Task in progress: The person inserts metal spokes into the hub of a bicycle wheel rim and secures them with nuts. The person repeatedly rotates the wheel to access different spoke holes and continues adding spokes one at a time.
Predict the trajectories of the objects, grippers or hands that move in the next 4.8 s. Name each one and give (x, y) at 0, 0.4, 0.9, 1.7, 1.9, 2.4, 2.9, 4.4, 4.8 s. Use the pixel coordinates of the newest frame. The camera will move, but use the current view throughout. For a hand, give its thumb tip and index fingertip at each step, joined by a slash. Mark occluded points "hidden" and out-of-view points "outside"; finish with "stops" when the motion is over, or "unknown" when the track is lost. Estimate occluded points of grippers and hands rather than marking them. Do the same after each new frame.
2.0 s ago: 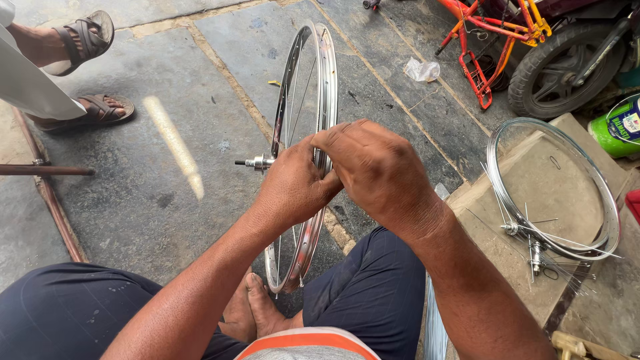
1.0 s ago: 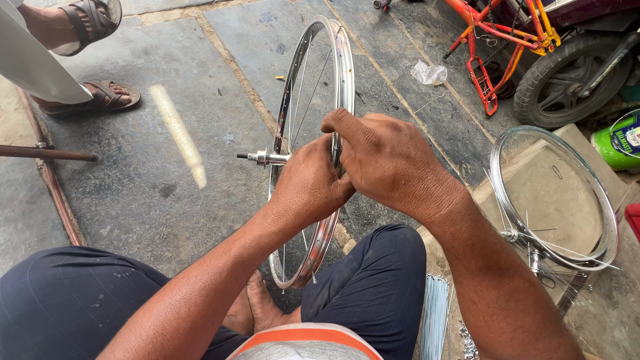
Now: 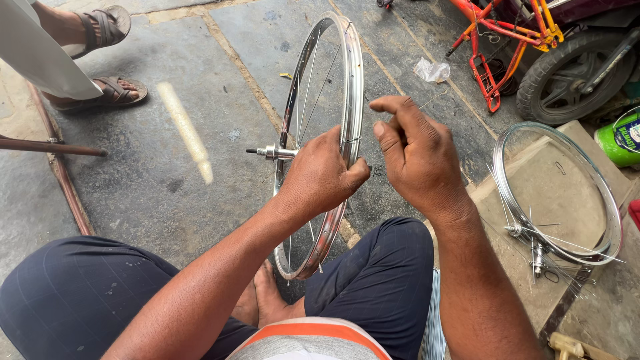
silver bicycle wheel with hub and spokes: (316, 150) (309, 137) (318, 145) (296, 149) (297, 157) (283, 169) (303, 174) (259, 164) (276, 171)
left hand: (359, 166)/(348, 151) (326, 156)/(316, 147) (345, 162)/(329, 141) (336, 165)/(321, 163) (287, 133)/(323, 149) (277, 175)/(274, 173) (276, 169)/(275, 172) (250, 169)/(248, 169) (255, 171)/(253, 175)
right hand: (379, 126)/(379, 110) (356, 144)/(354, 134) (327, 142)/(332, 124) (302, 164)/(306, 150) (300, 159)/(304, 162) (296, 166)/(299, 163) (326, 104)/(311, 124) (290, 255)/(290, 238) (311, 76)/(302, 116)

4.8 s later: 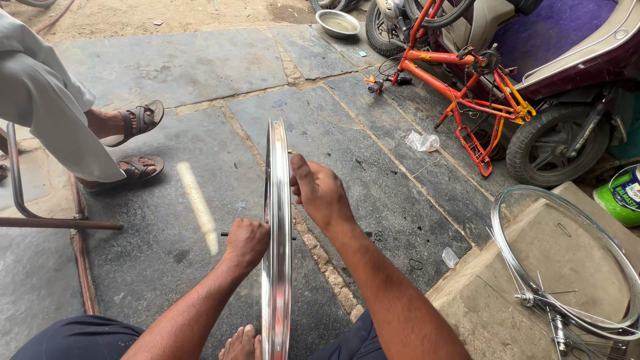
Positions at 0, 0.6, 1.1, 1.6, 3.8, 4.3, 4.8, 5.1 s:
silver bicycle wheel with hub and spokes: (278, 236) (276, 227) (287, 242) (285, 247) (285, 245) (284, 246) (287, 245) (282, 247)
left hand: (258, 237)/(257, 242) (261, 239)/(254, 235) (265, 243)/(263, 245) (265, 250)/(264, 248) (228, 223)/(251, 224) stops
right hand: (297, 160)/(294, 189) (308, 320)/(306, 305) (294, 256)/(295, 232) (285, 238)/(285, 251) unknown

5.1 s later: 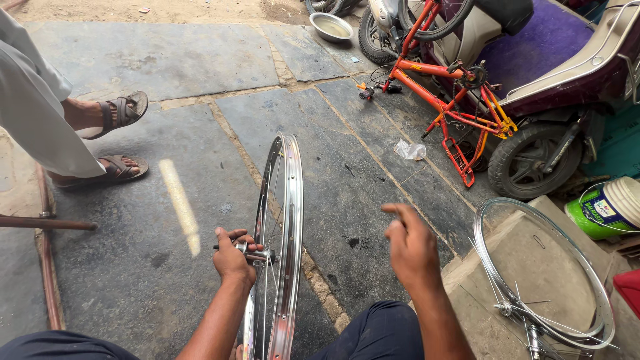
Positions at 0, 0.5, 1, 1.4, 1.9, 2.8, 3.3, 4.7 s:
silver bicycle wheel with hub and spokes: (274, 255) (290, 253) (276, 257) (272, 265) (270, 262) (289, 239) (260, 243) (270, 268)
single metal spoke: hidden hidden (440, 302) (403, 266) (352, 245) hidden hidden hidden
left hand: (215, 230)/(242, 232) (228, 215)/(252, 223) (339, 214)/(330, 231) (337, 213)/(326, 233) (337, 212)/(324, 230) (268, 191)/(281, 206) (224, 211)/(248, 217) (220, 247)/(244, 250)
right hand: (398, 224)/(390, 208) (334, 165)/(337, 142) (434, 330)/(434, 323) (379, 269)/(378, 262) (333, 251)/(335, 245) (407, 233)/(406, 222) (271, 317)/(260, 303) (274, 307)/(267, 287)

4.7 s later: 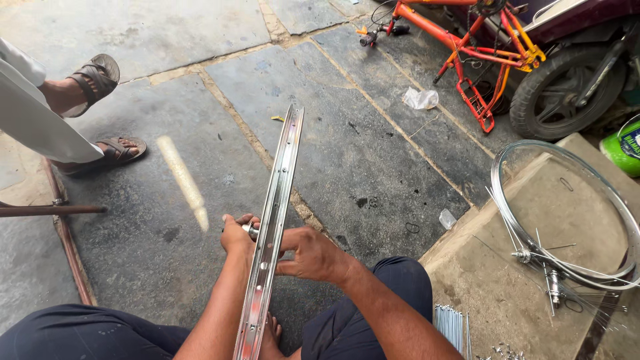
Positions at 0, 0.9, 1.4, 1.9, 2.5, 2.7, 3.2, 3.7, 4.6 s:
silver bicycle wheel with hub and spokes: (270, 235) (273, 232) (277, 233) (274, 235) (281, 230) (275, 234) (261, 238) (251, 205) (280, 214)
left hand: (225, 218)/(248, 219) (222, 219)/(245, 218) (222, 216)/(246, 216) (220, 215)/(245, 215) (222, 215)/(247, 214) (226, 212)/(249, 214) (227, 262)/(256, 215) (275, 277)/(258, 282) (280, 214)/(286, 188)
right hand: (266, 274)/(258, 255) (250, 278)/(256, 238) (249, 232)/(247, 230) (269, 246)/(247, 249) (259, 249)/(278, 224) (265, 243)/(267, 228) (259, 239)/(253, 228) (426, 248)/(428, 242) (445, 259)/(451, 246)

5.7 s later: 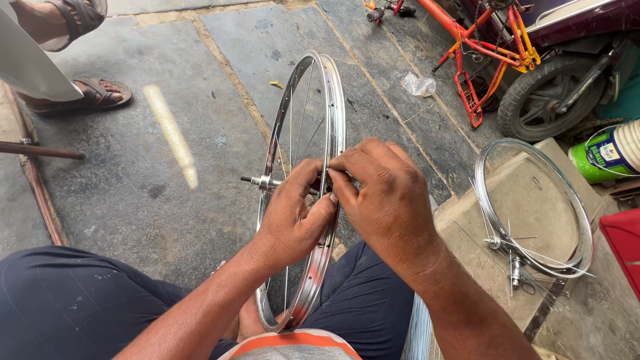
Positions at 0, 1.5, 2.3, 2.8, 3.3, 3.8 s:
silver bicycle wheel with hub and spokes: (298, 188) (290, 189) (295, 86) (287, 93) (279, 100) (284, 184)
left hand: (329, 198)/(333, 170) (295, 179)/(306, 166) (336, 170)/(337, 165) unknown
right hand: (332, 174)/(336, 164) (314, 190)/(306, 170) unknown

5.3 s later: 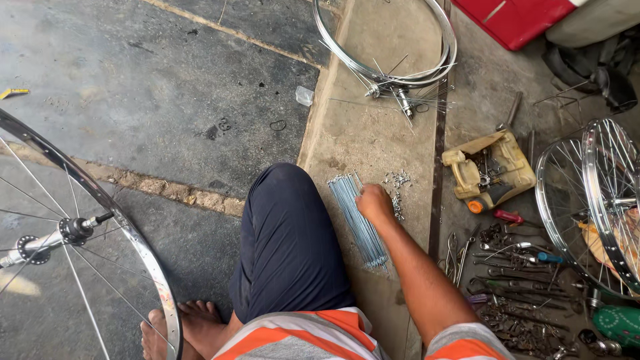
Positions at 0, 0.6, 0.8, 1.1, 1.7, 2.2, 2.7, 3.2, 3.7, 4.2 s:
silver bicycle wheel with hub and spokes: (55, 242) (17, 291) outside outside (36, 245) (48, 241) (53, 239) (92, 251) (141, 236) (149, 221)
bunch of metal spokes: hidden hidden hidden hidden (364, 203) (376, 210) (380, 149) outside (272, 116) hidden
left hand: (190, 309)/(171, 317) outside outside outside (152, 285)/(140, 271) (188, 300)/(173, 303) (87, 300)/(114, 280) (101, 239)/(138, 243) (126, 226)/(113, 232) (169, 225)/(149, 240)
right hand: (356, 198)/(363, 193) (359, 218)/(366, 212) (344, 205)/(351, 200) (346, 202)/(355, 196) (354, 211)/(354, 203) (369, 194)/(361, 196) (374, 147)/(368, 145) outside (269, 162)/(273, 124) (309, 184)/(316, 160)

